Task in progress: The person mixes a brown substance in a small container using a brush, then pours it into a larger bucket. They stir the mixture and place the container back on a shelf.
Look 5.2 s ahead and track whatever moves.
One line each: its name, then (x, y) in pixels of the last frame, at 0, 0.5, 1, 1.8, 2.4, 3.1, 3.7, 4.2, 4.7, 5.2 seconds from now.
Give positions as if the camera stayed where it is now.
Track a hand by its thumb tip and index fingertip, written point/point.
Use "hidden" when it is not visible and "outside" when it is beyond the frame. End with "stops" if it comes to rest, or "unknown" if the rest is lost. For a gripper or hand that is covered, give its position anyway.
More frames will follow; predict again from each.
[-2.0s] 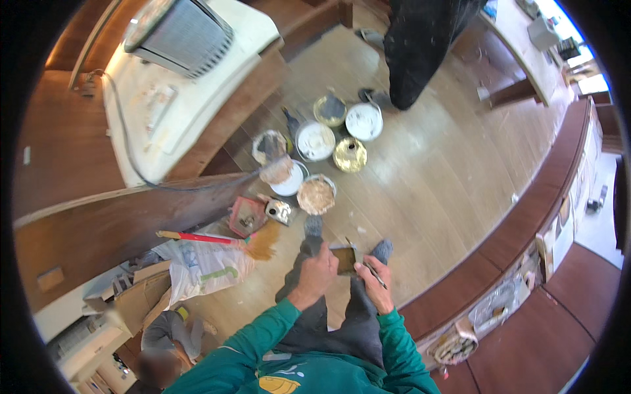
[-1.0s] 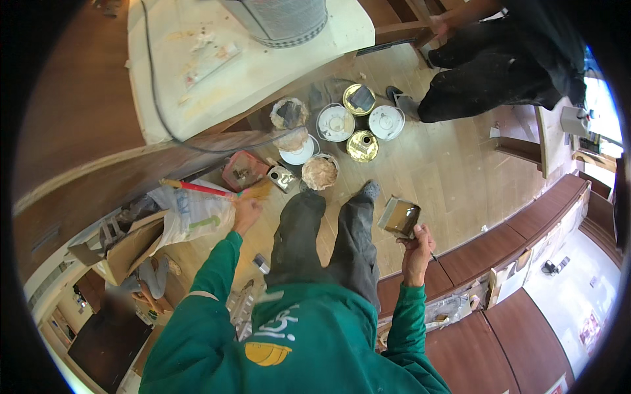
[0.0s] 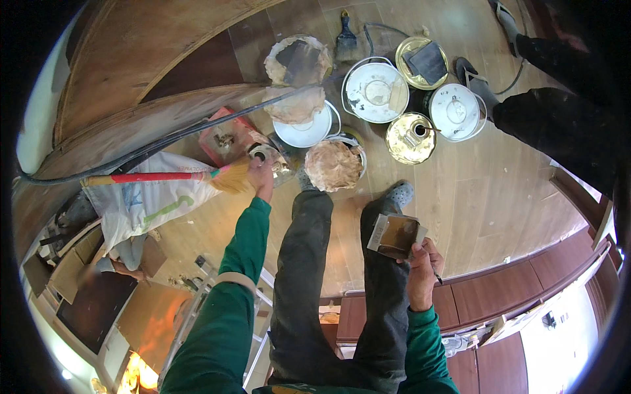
small square metal container: (396, 236) (395, 242) (438, 260) (424, 251) (397, 246) (415, 249) (426, 246) (421, 244) (417, 246) (402, 258)
thin paintbrush: (430, 264) (428, 268) (465, 280) (438, 255) (413, 251) (429, 257) (441, 251) (438, 249) (435, 251) (420, 268)
cut-open rectangular tin can: (268, 162) (270, 168) (325, 240) (343, 212) (349, 211) (350, 212) (350, 212) (350, 212) (350, 213) (331, 213)
flat wooden stirring stick: hidden hidden (331, 288) (362, 243) (348, 235) (364, 237) (359, 232) (350, 234) (340, 238) (314, 241)
left hand: (267, 156)/(265, 159) (247, 170)/(258, 175) (313, 247)/(314, 257) (372, 228)/(358, 228) (320, 237)/(321, 243) (374, 242)/(376, 232) (370, 246)/(367, 230) (359, 243)/(355, 232) (346, 233)/(344, 237) (324, 222)/(321, 224)
right hand: (418, 244)/(409, 240) (417, 248)/(409, 242) (458, 271)/(452, 263) (443, 264)/(443, 267) (416, 258)/(413, 242) (435, 258)/(432, 258) (447, 254)/(442, 250) (441, 253)/(436, 241) (435, 253)/(431, 244) (420, 268)/(418, 263)

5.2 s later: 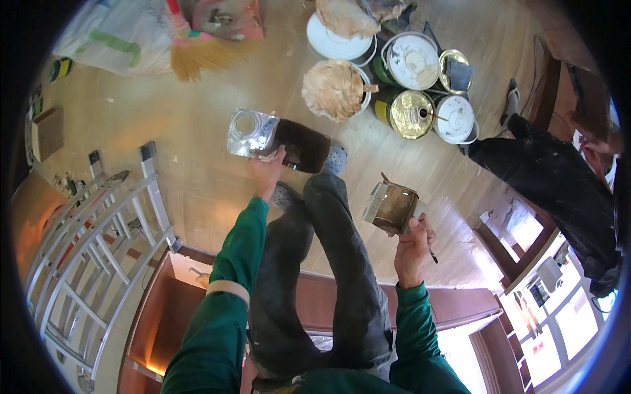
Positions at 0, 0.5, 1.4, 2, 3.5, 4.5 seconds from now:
small square metal container: (392, 207) (378, 386) hidden hidden hidden hidden
thin paintbrush: (412, 224) (439, 388) hidden hidden hidden hidden
cut-open rectangular tin can: (291, 145) (112, 393) hidden hidden hidden hidden
right hand: (415, 222)/(409, 218) (430, 392)/(415, 370) unknown

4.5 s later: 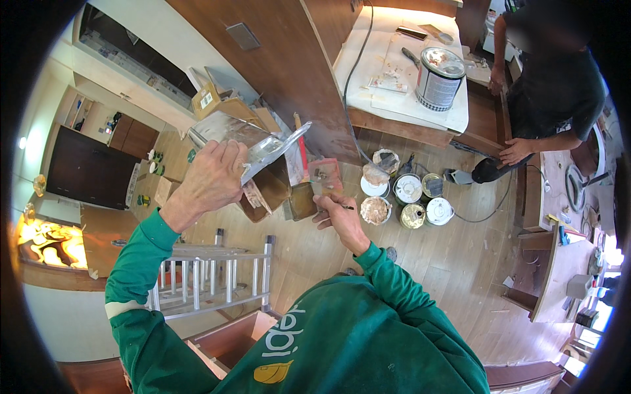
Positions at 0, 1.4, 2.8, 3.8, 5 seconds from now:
small square metal container: (301, 202) (313, 178) (319, 186) (370, 220) (376, 208)
thin paintbrush: (338, 204) (349, 180) (346, 196) (378, 224) (383, 222)
cut-open rectangular tin can: (251, 161) (273, 130) (272, 150) (345, 175) (344, 174)
flat wooden stirring stick: (256, 195) (273, 166) (247, 150) (335, 171) hidden
left hand: (237, 179)/(243, 148) (257, 142)/(264, 116) (261, 148)/(260, 144) (343, 174)/(342, 173) (341, 193)/(343, 178)
right hand: (317, 196)/(314, 202) (329, 171)/(326, 178) (333, 188)/(331, 190) (377, 225)/(376, 224) (382, 215)/(378, 215)

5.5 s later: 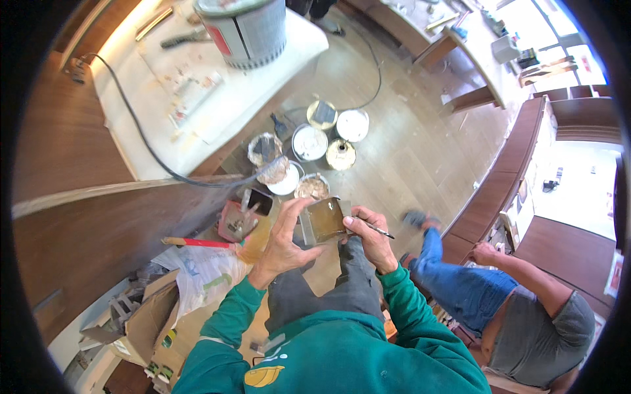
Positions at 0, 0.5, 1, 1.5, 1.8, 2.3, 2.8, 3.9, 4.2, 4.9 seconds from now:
small square metal container: (324, 220) (344, 217) (401, 182) (365, 148) (338, 145) (329, 162) (337, 163) (330, 181) (332, 178) (331, 175)
thin paintbrush: (367, 224) (449, 234) (496, 196) (438, 161) (378, 169) (362, 165) (367, 164) (356, 183) (357, 179) (359, 175)
left hand: (324, 247)/(306, 196) (348, 244)/(319, 194) (403, 208)/(380, 158) (369, 172)/(341, 129) (342, 164)/(320, 134) (332, 174)/(317, 156) (340, 172)/(326, 157) (336, 189)/(319, 178) (335, 187)/(321, 175) (336, 185)/(321, 171)
right hand: (349, 218)/(342, 216) (438, 239)/(426, 225) (472, 203)/(467, 193) (420, 171)/(415, 159) (376, 165)/(372, 160) (350, 168)/(348, 165) (358, 167)/(356, 164) (350, 182)/(348, 180) (352, 177)/(350, 175) (351, 173)/(349, 171)

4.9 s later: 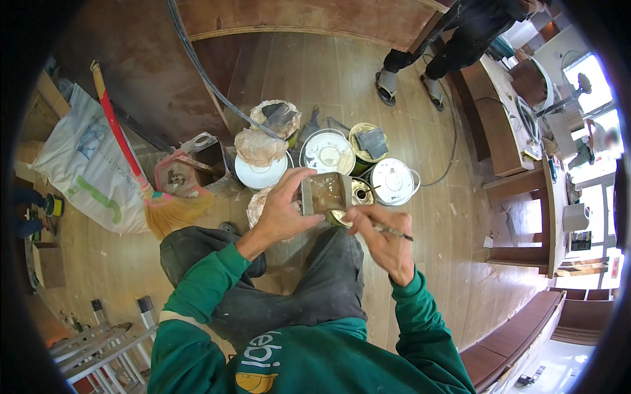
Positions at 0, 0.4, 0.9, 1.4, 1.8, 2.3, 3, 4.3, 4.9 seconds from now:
small square metal container: (326, 193) (326, 192) (322, 185) (317, 178) (316, 178) (313, 174) (324, 151) stops
thin paintbrush: (372, 224) (385, 208) (378, 233) (374, 239) (370, 247) (366, 235) (409, 251) (403, 233) (403, 232)
left hand: (319, 216)/(316, 171) (318, 214)/(315, 171) (321, 207)/(307, 165) (319, 200)/(303, 159) (319, 199)/(302, 159) (313, 193)/(297, 154) (330, 176)/(323, 151) (309, 306)/(305, 293) (256, 234)/(246, 224)
right hand: (364, 207)/(360, 206) (366, 208)/(361, 207) (370, 225)/(366, 218) (371, 238)/(370, 227) (363, 246)/(362, 235) (368, 233)/(363, 226) (418, 238)/(408, 238) (398, 222)/(391, 225) (399, 220)/(393, 225)

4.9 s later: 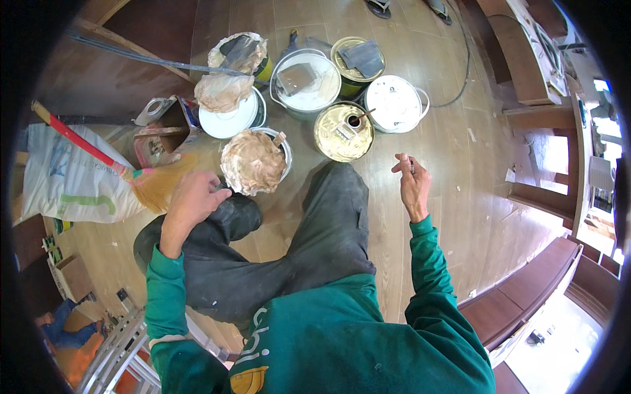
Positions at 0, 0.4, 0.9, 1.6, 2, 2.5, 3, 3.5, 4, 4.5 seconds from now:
thin paintbrush: (411, 167) (412, 168) (375, 137) (377, 153) (384, 140) (383, 133) (392, 130) (370, 106) (342, 108) (350, 115)
left hand: (226, 196)/(215, 187) (234, 195)/(224, 186) (243, 191)/(230, 185) (244, 196)/(230, 188) (242, 196)/(230, 185) (244, 192)/(230, 186) (248, 191)/(232, 185) (249, 192)/(235, 186) (248, 190)/(234, 183) (156, 130)/(152, 129)
right hand: (405, 154)/(398, 158) (410, 139)/(394, 143) (406, 122)/(373, 129) (387, 153)/(382, 150) (388, 138)/(385, 139) (377, 124)/(376, 127) (390, 122)/(387, 124) (371, 88)/(357, 105) (321, 72)/(332, 79) (326, 83)/(334, 83)

